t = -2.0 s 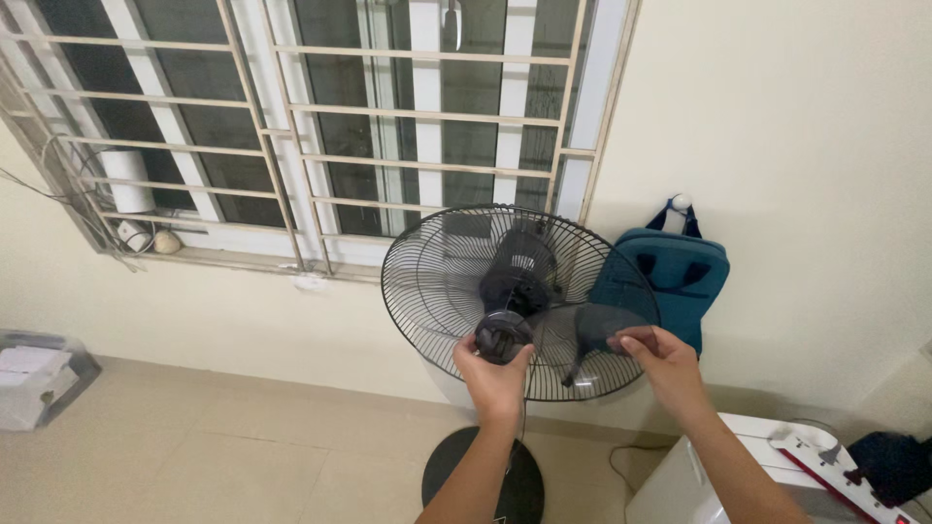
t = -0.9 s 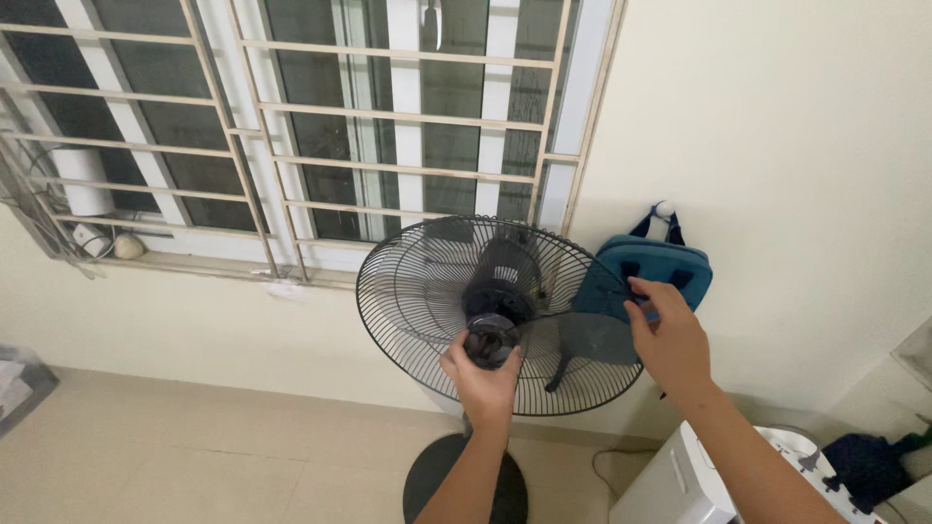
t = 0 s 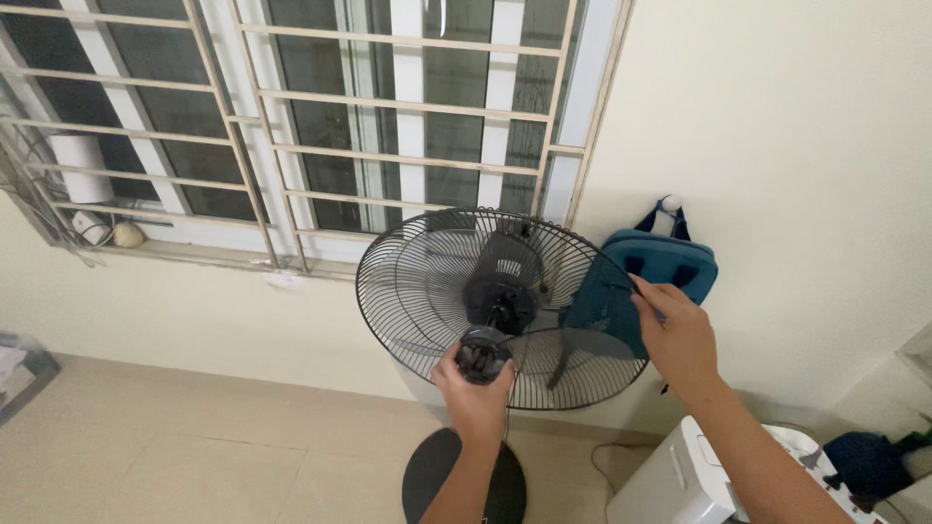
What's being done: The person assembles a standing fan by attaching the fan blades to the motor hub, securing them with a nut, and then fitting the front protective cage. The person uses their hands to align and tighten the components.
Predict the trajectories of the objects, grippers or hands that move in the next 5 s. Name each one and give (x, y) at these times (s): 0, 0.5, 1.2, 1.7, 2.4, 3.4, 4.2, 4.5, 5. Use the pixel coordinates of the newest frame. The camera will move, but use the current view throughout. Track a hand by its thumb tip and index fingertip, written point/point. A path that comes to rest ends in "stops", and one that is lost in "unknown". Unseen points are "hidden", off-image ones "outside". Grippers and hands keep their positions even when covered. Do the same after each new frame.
translucent grey fan blade assembly: (482, 354) (484, 351) (486, 342) stops
left hand: (511, 364)/(456, 344) (512, 362)/(460, 336) (512, 356)/(463, 332) (511, 360)/(461, 337) (514, 351)/(464, 329) (515, 348)/(466, 326) (509, 339)/(463, 336) (516, 344)/(467, 329) (500, 348)/(475, 337)
right hand: (634, 297)/(630, 274) (633, 295)/(633, 269) (626, 295)/(613, 256) (538, 345)/(548, 314) (591, 278)/(599, 260) (601, 267)/(594, 243) (606, 276)/(610, 252) (615, 276)/(609, 256) (609, 289)/(631, 259)

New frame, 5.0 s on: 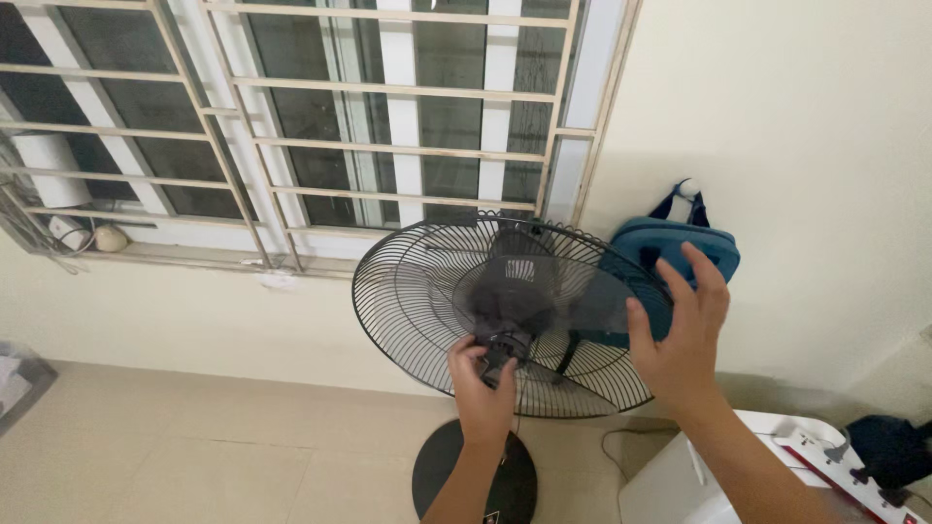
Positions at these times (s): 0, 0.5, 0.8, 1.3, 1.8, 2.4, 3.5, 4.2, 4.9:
left hand: (513, 359)/(486, 348) (505, 354)/(491, 358) (502, 346)/(497, 362) (496, 338)/(497, 347) (500, 340)/(499, 350) (502, 345)/(508, 361) (504, 346)/(512, 358) (503, 350)/(512, 363) (510, 351)/(518, 366)
right hand: (639, 301)/(666, 267) (591, 295)/(599, 258) (607, 300)/(619, 268) (626, 331)/(646, 297) (618, 334)/(650, 294) (619, 321)/(645, 281) (594, 322)/(626, 304) (618, 355)/(643, 339) (604, 330)/(625, 312)

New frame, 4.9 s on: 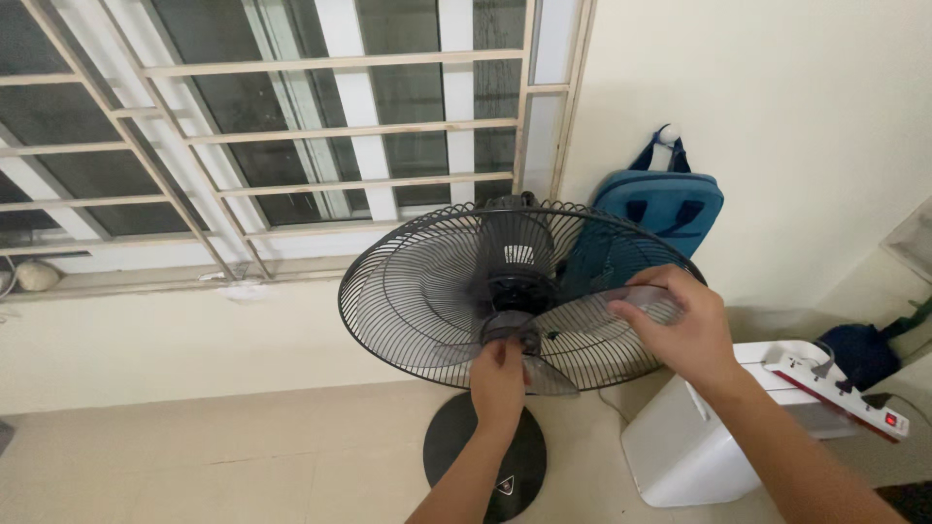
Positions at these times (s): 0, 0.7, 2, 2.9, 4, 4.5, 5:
left hand: (514, 338)/(523, 350) (513, 340)/(521, 356) (502, 368)/(510, 372) (509, 359)/(515, 372) (514, 353)/(515, 364) (537, 352)/(472, 336) (546, 346)/(519, 309)
right hand: (615, 307)/(635, 284) (632, 316)/(622, 298) (634, 350)/(623, 337) (631, 359)/(615, 339) (616, 334)/(604, 323) (628, 327)/(629, 301) (627, 235)/(610, 199)

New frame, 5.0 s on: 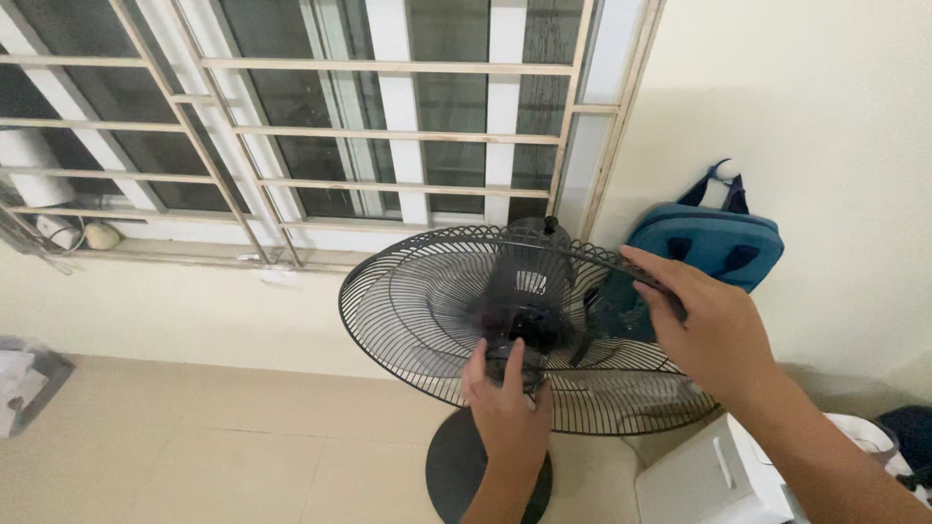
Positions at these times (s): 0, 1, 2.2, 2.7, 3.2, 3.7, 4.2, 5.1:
translucent grey fan blade assembly: (514, 365) (499, 416) (502, 413) (502, 401) (504, 395) (505, 400) (506, 405) (505, 408)
left hand: (542, 387)/(517, 345) (523, 434)/(496, 396) (536, 426)/(496, 400) (525, 431)/(506, 392) (529, 424)/(509, 388) (527, 425)/(500, 397) (526, 431)/(494, 402) (528, 429)/(492, 404)
right hand: (640, 289)/(625, 247) (666, 292)/(630, 252) (667, 295)/(635, 256) (664, 297)/(634, 258) (641, 296)/(636, 261) (641, 295)/(636, 263) (662, 343)/(671, 329) (526, 356)/(522, 366)

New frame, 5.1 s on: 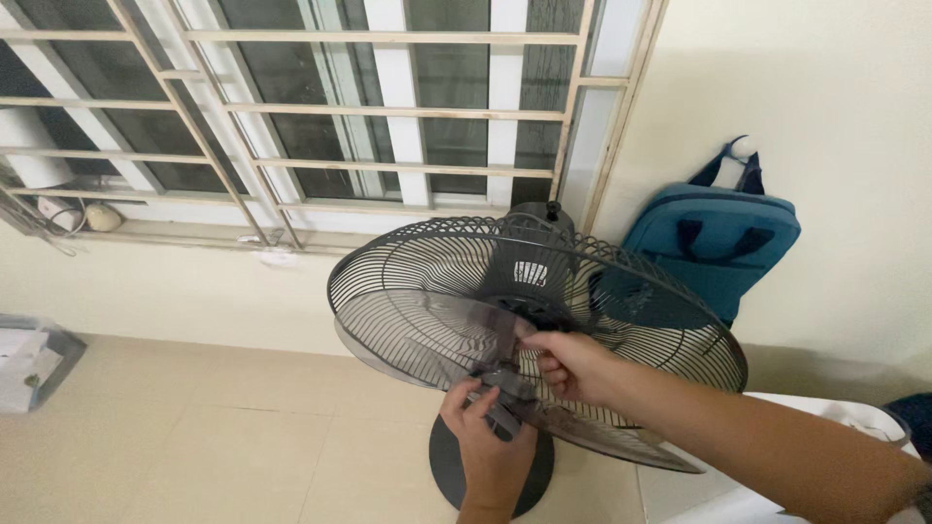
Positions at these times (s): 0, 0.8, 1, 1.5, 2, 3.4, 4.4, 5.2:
translucent grey fan blade assembly: (504, 393) (497, 408) (498, 405) (501, 397) (503, 391) (507, 373) stops
left hand: (528, 414)/(490, 389) (523, 420)/(475, 399) (521, 419)/(477, 400) (518, 422)/(489, 394) (519, 419)/(502, 393) (527, 399)/(511, 374) (528, 398)/(507, 373) (529, 387)/(507, 366)
right hand: (527, 339)/(524, 349) (511, 332)/(519, 346) (510, 332)/(517, 348) (516, 329)/(530, 344) (510, 332)/(526, 343) (512, 329)/(521, 343) (613, 354)/(604, 333) (633, 284)/(595, 232)

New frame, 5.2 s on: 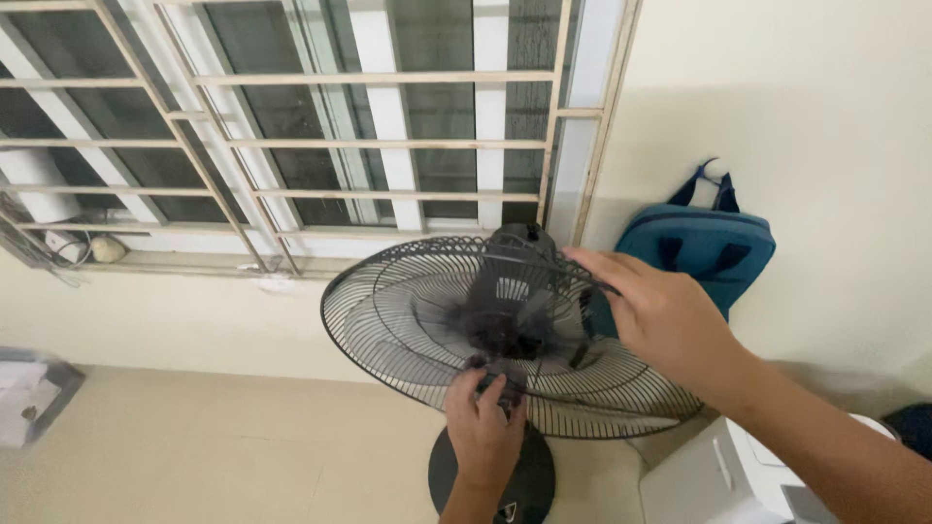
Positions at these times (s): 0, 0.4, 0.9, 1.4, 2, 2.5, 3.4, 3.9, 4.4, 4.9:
small dark blade nut: hidden hidden hidden hidden hidden hidden hidden hidden (453, 390) (483, 381)
left hand: (521, 401)/(499, 379) (521, 390)/(503, 372) (522, 392)/(505, 372) (523, 386)/(507, 365) (527, 389)/(507, 362) (525, 392)/(508, 366) (506, 403)/(476, 378) (471, 384)/(454, 382) (476, 376)/(467, 384) (500, 371)/(495, 374)
right hand: (608, 293)/(570, 245) (610, 286)/(574, 247) (609, 284)/(577, 247) (607, 287)/(574, 250) (614, 300)/(620, 255) (559, 411)/(567, 375) (564, 398)/(572, 385) (577, 390)/(578, 377) stops

